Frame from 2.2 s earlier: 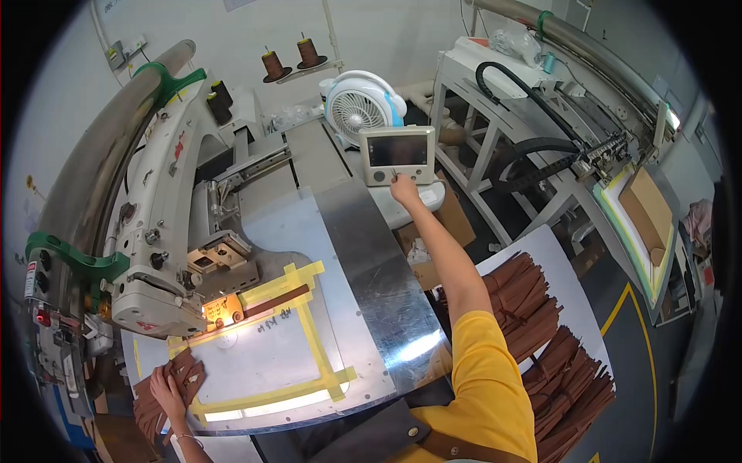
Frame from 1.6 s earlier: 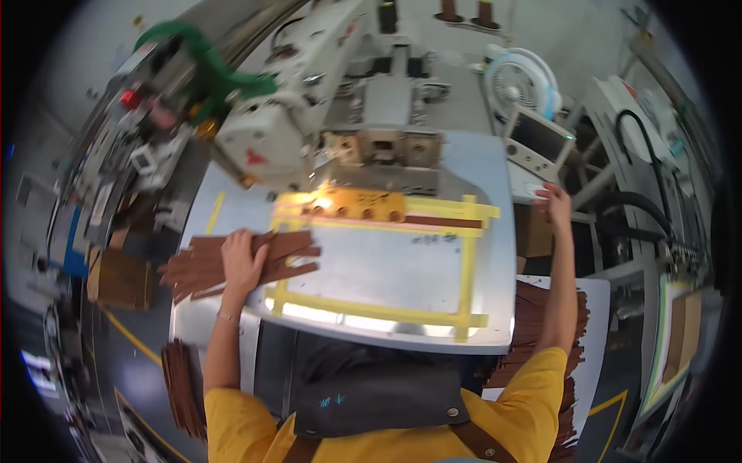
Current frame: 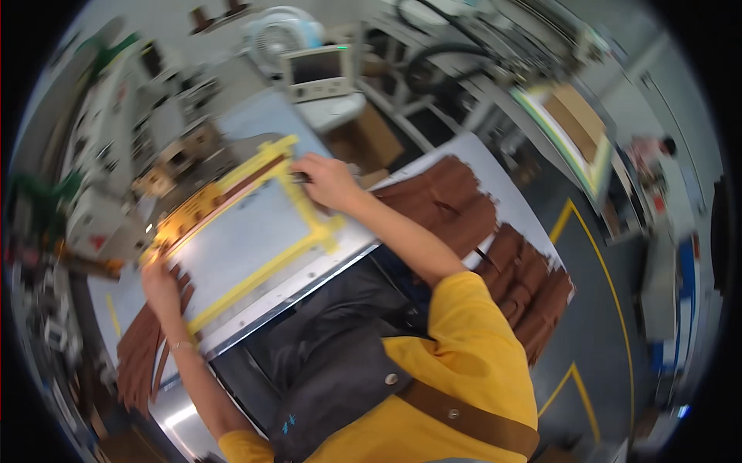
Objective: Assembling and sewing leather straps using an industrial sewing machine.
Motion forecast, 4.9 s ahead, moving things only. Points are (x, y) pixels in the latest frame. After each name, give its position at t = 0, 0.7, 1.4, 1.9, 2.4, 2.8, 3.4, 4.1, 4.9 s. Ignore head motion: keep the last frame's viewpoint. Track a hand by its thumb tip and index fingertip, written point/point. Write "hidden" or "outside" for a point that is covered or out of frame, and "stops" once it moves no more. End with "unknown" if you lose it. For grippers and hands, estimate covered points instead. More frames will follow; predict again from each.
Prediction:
dark maroon tie strip: hidden (499, 253) (511, 237) (570, 192) (451, 346) (246, 441) (238, 434) (236, 450) (236, 450)
red and black thread snips: (300, 177) (475, 248) (526, 238) (584, 187) (439, 304) (242, 407) (198, 372) (245, 363) (304, 137)
single brown leather strap: (230, 193) (230, 193) (230, 193) (230, 193) (230, 193) (230, 193) (230, 193) (230, 193) (244, 175)
left hand: (165, 264)/(169, 257) (148, 262)/(148, 261) (150, 259)/(148, 259) (152, 262)/(153, 257) (283, 320)/(238, 278) (287, 418)/(248, 396) outside (200, 411)/(174, 411) (190, 338)/(139, 308)
right hand: (309, 178)/(298, 167) (472, 255)/(476, 250) (520, 234)/(513, 235) (597, 193)/(590, 188) (426, 319)/(425, 321) (252, 420)/(262, 423) (189, 375)/(197, 381) (252, 376)/(247, 370) (303, 151)/(304, 137)

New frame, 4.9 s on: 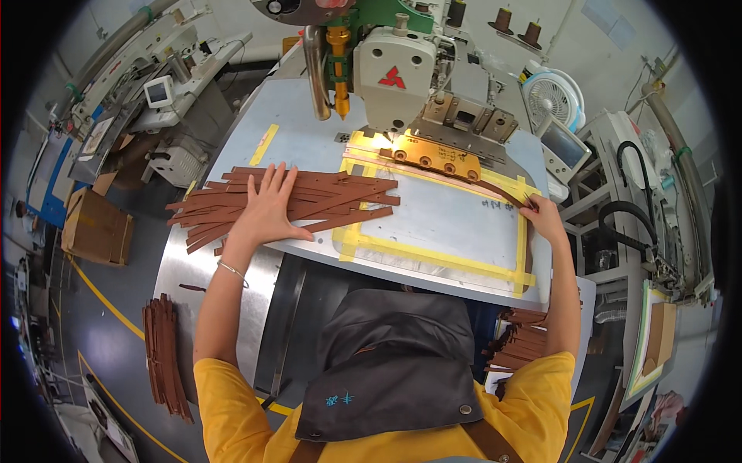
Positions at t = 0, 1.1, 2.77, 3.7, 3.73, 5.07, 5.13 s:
loose bunch of brown leather straps: (284, 200) (257, 228) (198, 249) (195, 266) (192, 265) (198, 337) (198, 336)
red and black thread snips: (530, 204) (368, 175) (373, 178) (368, 174) (370, 175) (383, 189) (389, 191)
single brown leather strap: (470, 181) (454, 184) (449, 183) (454, 187) stops
left hand: (311, 240)/(292, 168) (236, 231)/(241, 221) (210, 275)/(195, 250) (218, 263)/(215, 265) (217, 261)/(213, 264) (216, 331)/(204, 349) (219, 328)/(209, 346)
right hand: (522, 212)/(529, 203) (374, 180)/(367, 167) (366, 188)/(357, 171) (363, 178)/(364, 164) (366, 179)/(367, 164) (387, 200)/(378, 175) (390, 202)/(382, 171)

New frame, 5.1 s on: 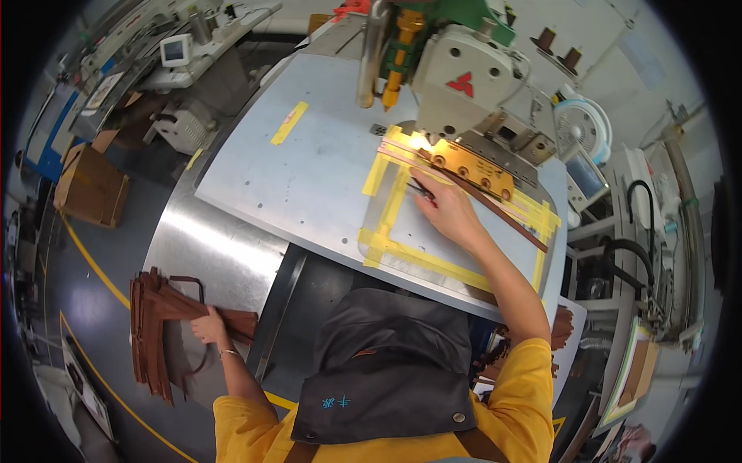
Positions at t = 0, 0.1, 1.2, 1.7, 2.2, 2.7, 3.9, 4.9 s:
loose bunch of brown leather straps: (191, 309) (192, 308) (184, 275) stops
red and black thread snips: (422, 191) (428, 194) (415, 138) (421, 133) (417, 125) stops
left hand: (211, 304)/(196, 320) (215, 302)/(201, 318) (230, 171)/(229, 166) (327, 94)/(320, 90) (324, 95)/(318, 88) unknown
right hand: (424, 204)/(419, 175) (427, 206)/(424, 172) (401, 139)/(400, 134) (404, 134)/(411, 130) (401, 126)/(405, 130) (400, 121)/(402, 124) (404, 125)/(409, 131) (395, 122)/(396, 125)

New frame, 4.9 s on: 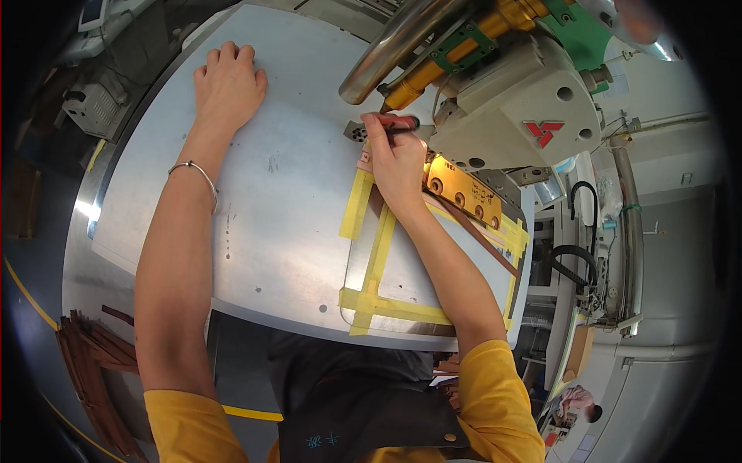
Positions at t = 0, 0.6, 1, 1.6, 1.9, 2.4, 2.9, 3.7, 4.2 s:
red and black thread snips: (395, 123) (377, 191) (376, 134) (371, 132) (370, 136) (365, 141) (372, 135) (395, 232) (410, 283)
right hand: (363, 122)/(360, 124) (388, 185)/(374, 157) (380, 152)/(384, 130) (375, 144)/(385, 139) (371, 146)/(378, 141) (373, 145)/(380, 139) (373, 147)/(380, 143) (393, 239)/(395, 241) (415, 293)/(413, 295)

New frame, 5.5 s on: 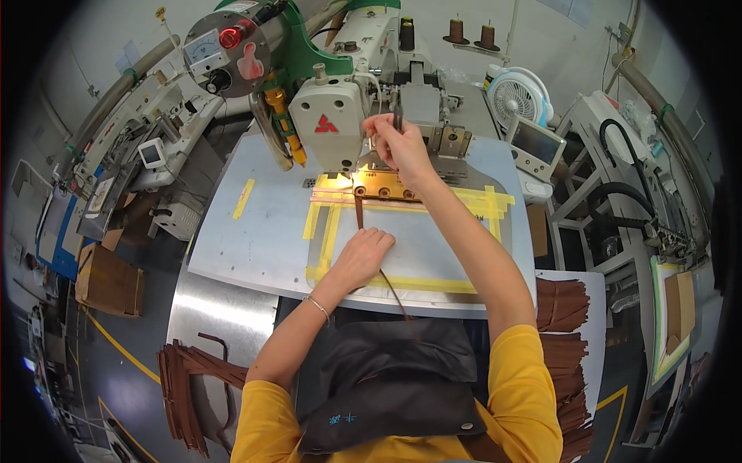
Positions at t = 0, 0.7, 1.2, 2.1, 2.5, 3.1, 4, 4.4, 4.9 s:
red and black thread snips: (398, 120) (604, 296) hidden hidden hidden hidden hidden hidden hidden
single brown leather strap: (369, 249) (282, 203) (274, 194) (275, 195) (277, 194) (273, 194) (280, 196) stops
thick stack of brown leather straps: hidden (549, 357) (526, 364) (532, 364) (531, 365) (528, 374) (586, 351) (535, 243) (424, 205)
left hand: (383, 250)/(386, 244) (269, 217)/(261, 222) (280, 211)/(278, 199) (278, 215)/(277, 205) (277, 214)/(276, 204) (272, 212)/(271, 203) (286, 220)/(283, 209) (375, 271)/(368, 236) (453, 241)/(441, 200)
right hand: (375, 125)/(367, 122) (594, 286)/(585, 283) (527, 361)/(523, 376) (529, 360)/(527, 367) (529, 358)/(528, 364) (533, 366)/(530, 368) (578, 355)/(584, 340) (544, 305)/(537, 264) (426, 264)/(409, 226)

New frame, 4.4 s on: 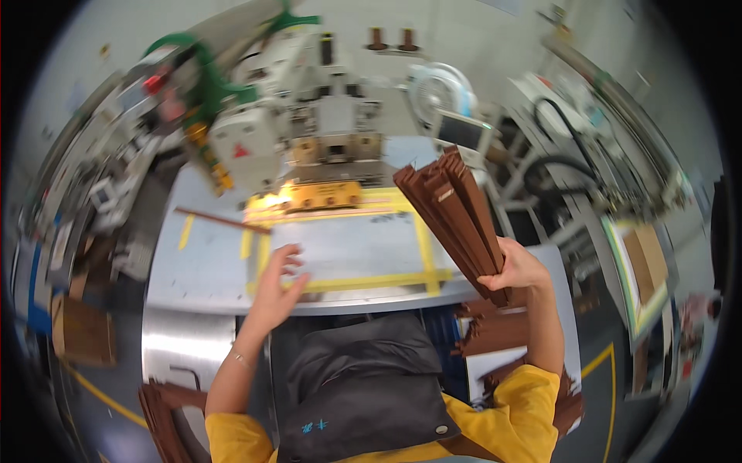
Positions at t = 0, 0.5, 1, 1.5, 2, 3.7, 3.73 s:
red and black thread snips: hidden hidden hidden (386, 175) hidden (245, 245) (243, 246)
thick stack of brown leather straps: (461, 226) (331, 208) (313, 192) (324, 198) (312, 204) (213, 250) (211, 249)
left hand: (307, 279)/(295, 247) (362, 238)/(346, 200) (348, 213)/(338, 186) (361, 228)/(331, 169) (342, 219)/(322, 177) (287, 245)/(260, 217) (287, 245)/(260, 216)
right hand: (485, 285)/(470, 246) (349, 264)/(327, 231) (370, 241)/(366, 178) (321, 195)/(325, 170) (329, 163)/(318, 131) (213, 258)/(200, 244) (209, 262)/(201, 244)

